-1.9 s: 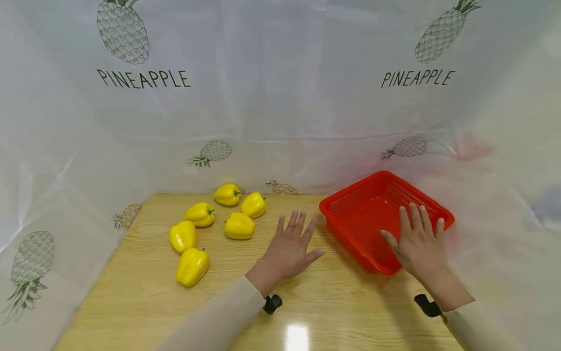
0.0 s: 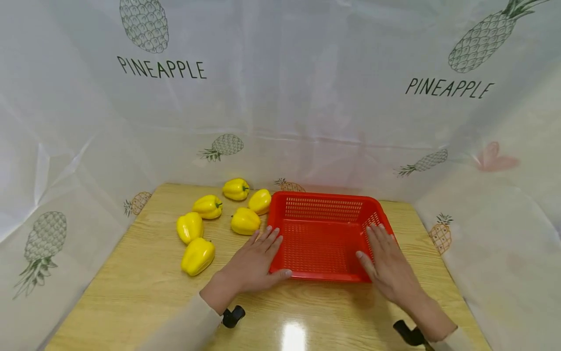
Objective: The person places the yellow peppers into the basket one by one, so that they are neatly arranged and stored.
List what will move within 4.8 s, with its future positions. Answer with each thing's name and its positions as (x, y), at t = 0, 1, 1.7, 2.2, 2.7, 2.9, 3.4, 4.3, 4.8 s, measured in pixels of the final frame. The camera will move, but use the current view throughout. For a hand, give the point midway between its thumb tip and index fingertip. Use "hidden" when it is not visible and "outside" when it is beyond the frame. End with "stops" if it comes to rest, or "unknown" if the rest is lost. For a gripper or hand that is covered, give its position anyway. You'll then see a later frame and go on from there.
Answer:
right hand: (366, 246) (382, 259) (379, 255) (380, 251) (381, 250) (380, 254) stops

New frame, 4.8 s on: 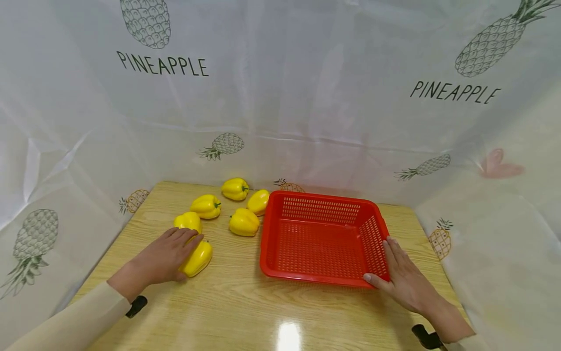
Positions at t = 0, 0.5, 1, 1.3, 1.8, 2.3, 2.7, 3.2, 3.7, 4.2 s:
yellow bell pepper: (196, 257) (199, 256) (206, 236) (214, 229) (262, 210) (326, 209) (345, 217) (350, 224) (350, 230) (351, 230)
left hand: (192, 262) (196, 259) (203, 238) (211, 230) (259, 211) (326, 211) (345, 221) (350, 228) stops

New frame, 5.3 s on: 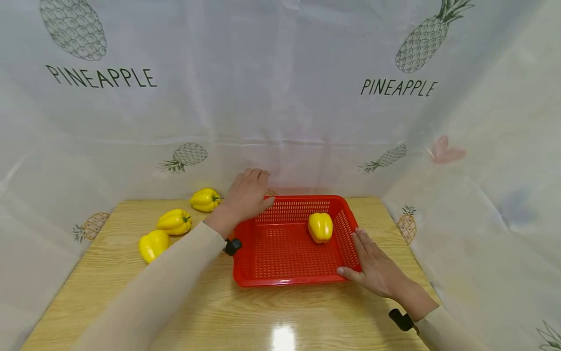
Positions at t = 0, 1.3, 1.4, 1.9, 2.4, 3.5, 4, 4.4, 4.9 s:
yellow bell pepper: hidden (214, 238) (212, 240) (203, 241) (202, 240) (200, 238) (203, 225) (228, 199) (290, 208)
left hand: (271, 187) (223, 239) (219, 243) (206, 244) (202, 243) (198, 241) (202, 230) (228, 204) (291, 210)

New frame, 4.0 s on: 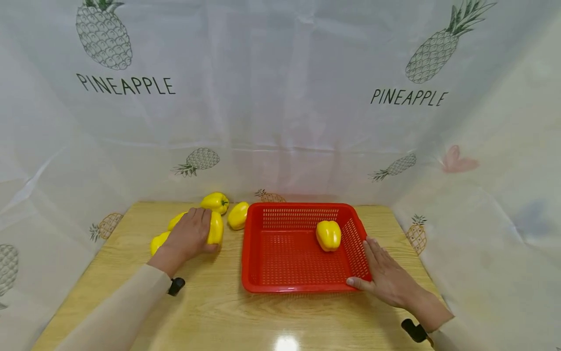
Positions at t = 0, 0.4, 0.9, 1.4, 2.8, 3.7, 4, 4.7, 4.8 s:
yellow bell pepper: (213, 228) (238, 202) (299, 213) (308, 227) (305, 235) (305, 235) (305, 235) (300, 235) (300, 235)
left hand: (211, 233) (238, 208) (300, 215) (309, 229) (306, 239) (305, 238) (307, 236) (246, 202) (220, 203)

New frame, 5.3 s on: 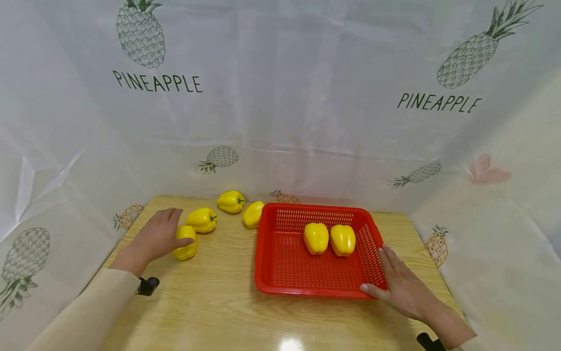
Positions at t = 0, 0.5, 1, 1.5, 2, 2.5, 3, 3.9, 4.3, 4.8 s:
yellow bell pepper: (184, 243) (184, 242) (184, 242) (185, 242) (191, 229) (255, 204) (301, 209) (295, 232) (294, 235) (292, 236)
left hand: (184, 228) (179, 243) (181, 245) (180, 247) (185, 234) (252, 209) (299, 213) (295, 235) (294, 238) (292, 242)

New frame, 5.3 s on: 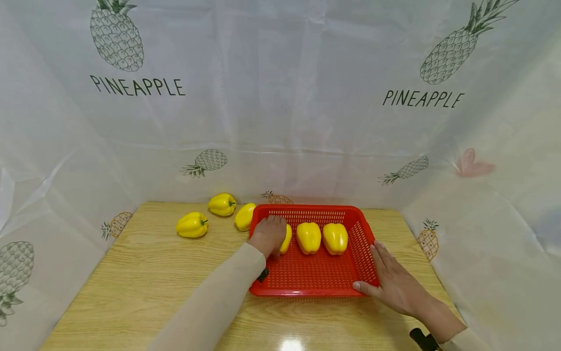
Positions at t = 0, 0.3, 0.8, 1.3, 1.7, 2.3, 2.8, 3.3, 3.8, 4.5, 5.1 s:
yellow bell pepper: (192, 225) (192, 225) (192, 225) (192, 225) (192, 225) (192, 223) (196, 231) (202, 241) stops
left hand: (282, 242) (283, 241) (289, 231) (249, 205) (199, 209) (195, 227) (196, 235) (199, 248) (205, 245) stops

